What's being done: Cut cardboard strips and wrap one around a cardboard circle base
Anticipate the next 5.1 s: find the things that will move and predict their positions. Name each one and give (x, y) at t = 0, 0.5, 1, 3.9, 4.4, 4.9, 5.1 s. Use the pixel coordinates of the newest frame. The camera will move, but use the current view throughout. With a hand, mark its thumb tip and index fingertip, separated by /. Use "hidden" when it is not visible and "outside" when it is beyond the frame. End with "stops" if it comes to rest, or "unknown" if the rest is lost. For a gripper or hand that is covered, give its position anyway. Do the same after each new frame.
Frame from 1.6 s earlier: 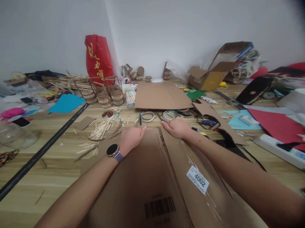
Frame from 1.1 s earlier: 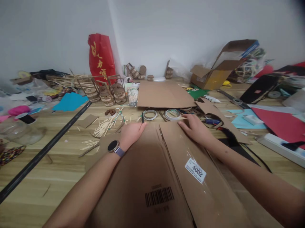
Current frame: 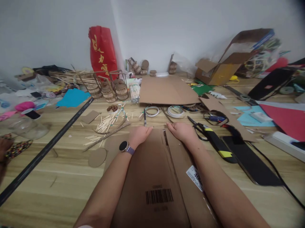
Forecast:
large brown cardboard sheet: (160, 179) (160, 180) (162, 180) (158, 167) (158, 167) (158, 168) (160, 169)
black and yellow utility knife: (217, 143) (217, 143) (217, 143) (217, 144) (204, 146) (175, 152) (175, 152)
right hand: (167, 123)/(171, 131) (169, 122)/(174, 131) (175, 120)/(178, 131) (205, 135)/(211, 132) (189, 131)/(186, 134) (164, 135)/(160, 134) (165, 135)/(161, 133)

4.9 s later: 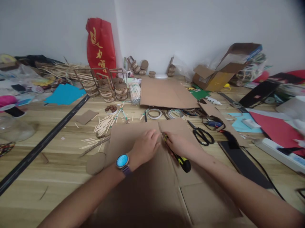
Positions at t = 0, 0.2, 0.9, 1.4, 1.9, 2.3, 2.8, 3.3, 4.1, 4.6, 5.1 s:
large brown cardboard sheet: (160, 172) (160, 173) (162, 175) (162, 176) (163, 175) (163, 176) (162, 177) (161, 177) (157, 176) (162, 171) (163, 165)
black and yellow utility knife: (178, 157) (177, 157) (178, 161) (178, 164) (187, 187) (190, 198) (191, 205) (193, 212) (232, 216) (213, 145) hidden
left hand: (159, 144)/(160, 137) (160, 146)/(158, 135) (160, 147)/(160, 136) (159, 146)/(160, 137) (159, 146)/(160, 137) (159, 146)/(160, 137) (159, 145)/(160, 137) (158, 145)/(160, 136) (157, 144)/(158, 135) (139, 132)/(138, 127) (156, 117)/(152, 120)

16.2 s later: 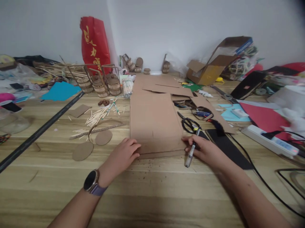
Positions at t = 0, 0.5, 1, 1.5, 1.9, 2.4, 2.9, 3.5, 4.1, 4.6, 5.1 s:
left hand: (138, 152)/(141, 149) (133, 153)/(141, 149) (130, 153)/(140, 150) (130, 153)/(140, 151) (130, 153)/(140, 152) (130, 153)/(140, 154) (130, 153)/(140, 154) (132, 158)/(140, 153) (129, 151)/(139, 151) (128, 152)/(138, 151) (143, 150)/(151, 151)

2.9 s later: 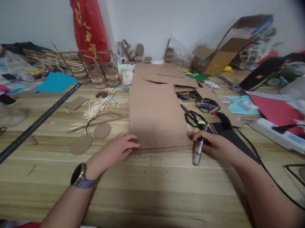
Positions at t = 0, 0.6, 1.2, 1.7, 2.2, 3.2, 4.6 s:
left hand: (130, 147)/(140, 148) (132, 152)/(140, 147) (129, 145)/(139, 145) (128, 146)/(139, 145) (143, 144)/(152, 145) (149, 144)/(174, 142) (147, 148)/(165, 141)

